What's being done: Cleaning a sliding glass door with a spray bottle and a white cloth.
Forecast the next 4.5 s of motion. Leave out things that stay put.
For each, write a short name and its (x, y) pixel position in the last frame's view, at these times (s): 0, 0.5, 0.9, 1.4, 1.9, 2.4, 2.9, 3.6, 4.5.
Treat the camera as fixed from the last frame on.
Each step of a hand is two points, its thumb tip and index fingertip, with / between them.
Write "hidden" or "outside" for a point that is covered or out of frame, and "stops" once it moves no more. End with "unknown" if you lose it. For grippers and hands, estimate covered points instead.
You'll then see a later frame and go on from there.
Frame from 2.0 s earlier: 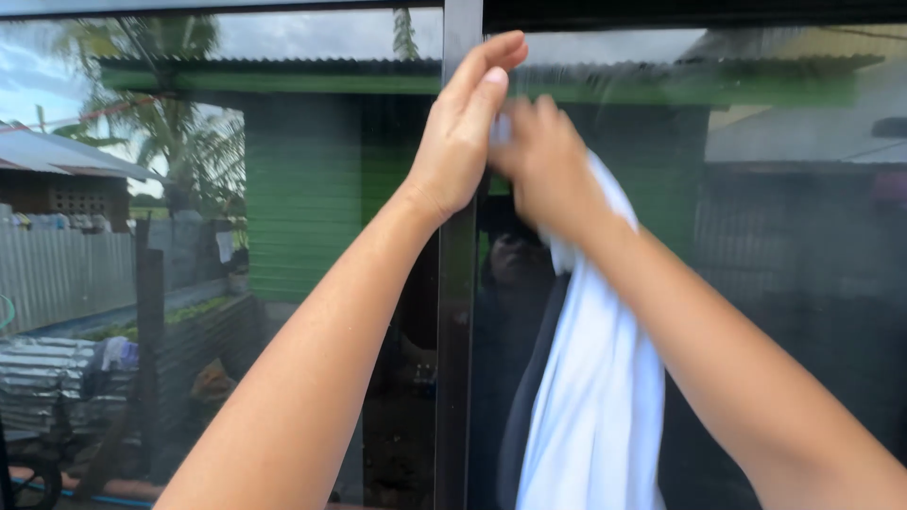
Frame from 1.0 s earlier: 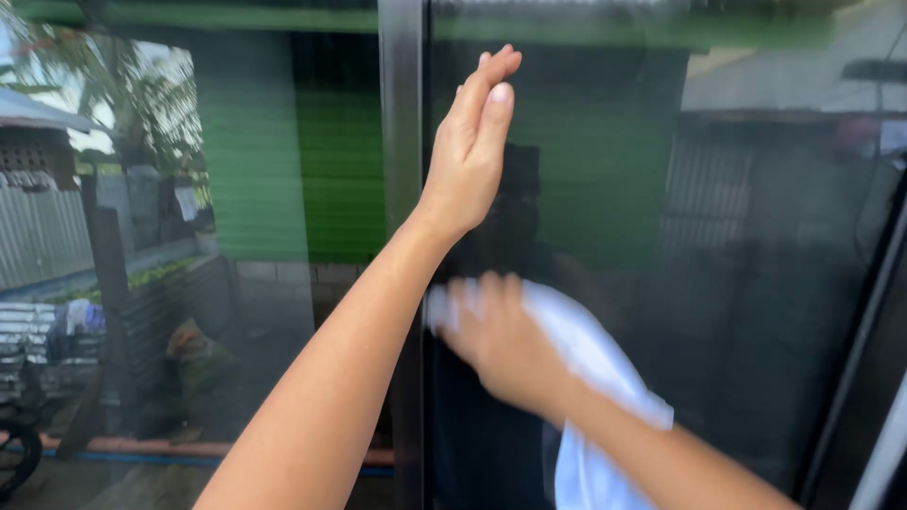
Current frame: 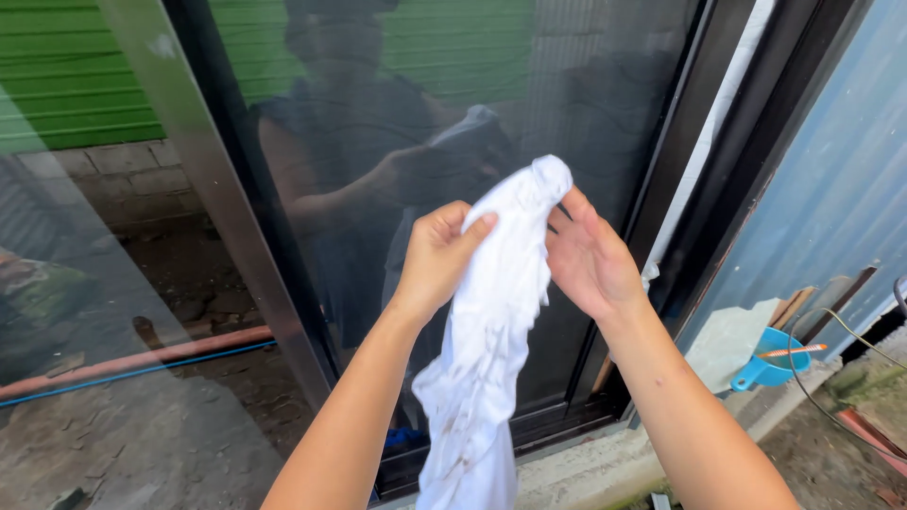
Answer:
white cloth: (485, 326) (522, 289) (519, 304) (587, 334) (553, 273) (520, 138) (505, 95) outside outside
left hand: (499, 222)/(499, 238) (428, 144)/(435, 171) (509, 137)/(533, 144) (544, 224)/(555, 227) (509, 197)/(492, 172) outside outside outside unknown
right hand: (589, 213)/(542, 175) (644, 215)/(612, 217) (586, 241)/(606, 180) (655, 185)/(676, 175) (627, 163)/(601, 173) outside (401, 38)/outside outside outside

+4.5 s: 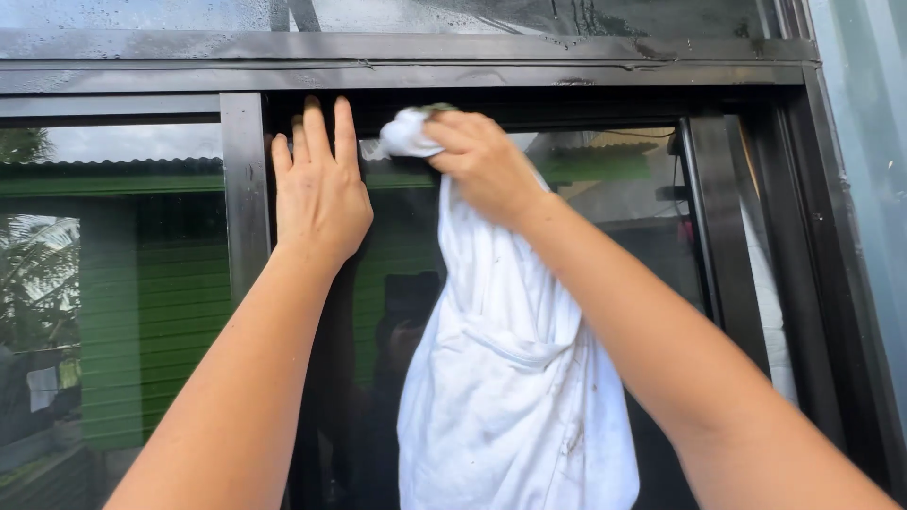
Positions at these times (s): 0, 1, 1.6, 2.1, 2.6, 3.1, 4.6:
white cloth: (510, 340) (597, 288) (655, 345) (737, 312) (569, 317) (405, 367) (717, 389)
left hand: (350, 171)/(335, 98) (365, 184)/(337, 108) (354, 162)/(330, 103) (352, 154)/(321, 98) (371, 164)/(350, 89) (368, 169)/(363, 108) (367, 172)/(364, 102)
right hand: (449, 167)/(435, 160) (459, 126)/(463, 113) (653, 133)/(641, 108) (757, 95)/(757, 86) (518, 103)/(525, 109) (365, 169)/(371, 121) (700, 170)/(689, 147)

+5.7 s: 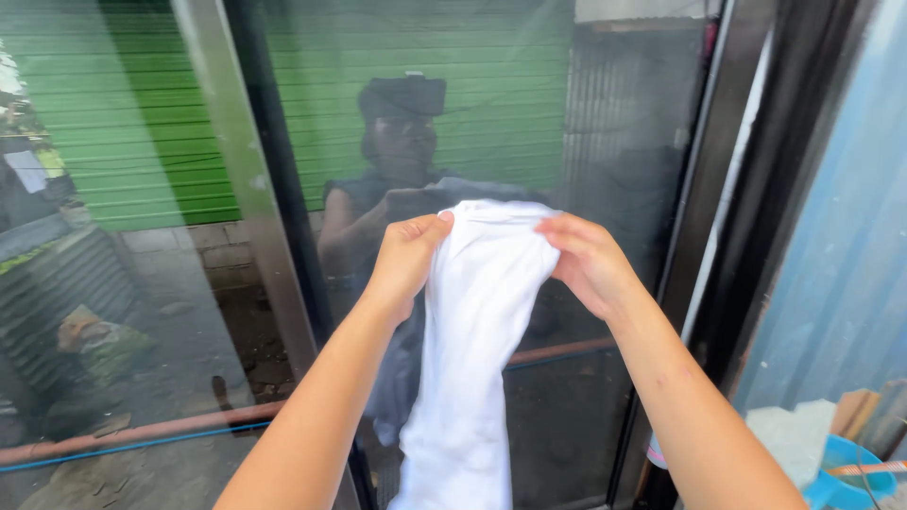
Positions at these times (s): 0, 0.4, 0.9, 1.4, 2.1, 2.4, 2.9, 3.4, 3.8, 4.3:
white cloth: (472, 340) (483, 318) (524, 199) (523, 187) (520, 177) (523, 165) (471, 159) (440, 300) (399, 292) (461, 248)
left hand: (449, 216)/(466, 229) (446, 153)/(459, 180) outside outside outside outside outside outside outside outside
right hand: (548, 232)/(535, 229) (487, 245)/(483, 205) outside outside outside outside outside (337, 284)/(333, 270) (414, 104)/(384, 82) (427, 29)/(416, 5)

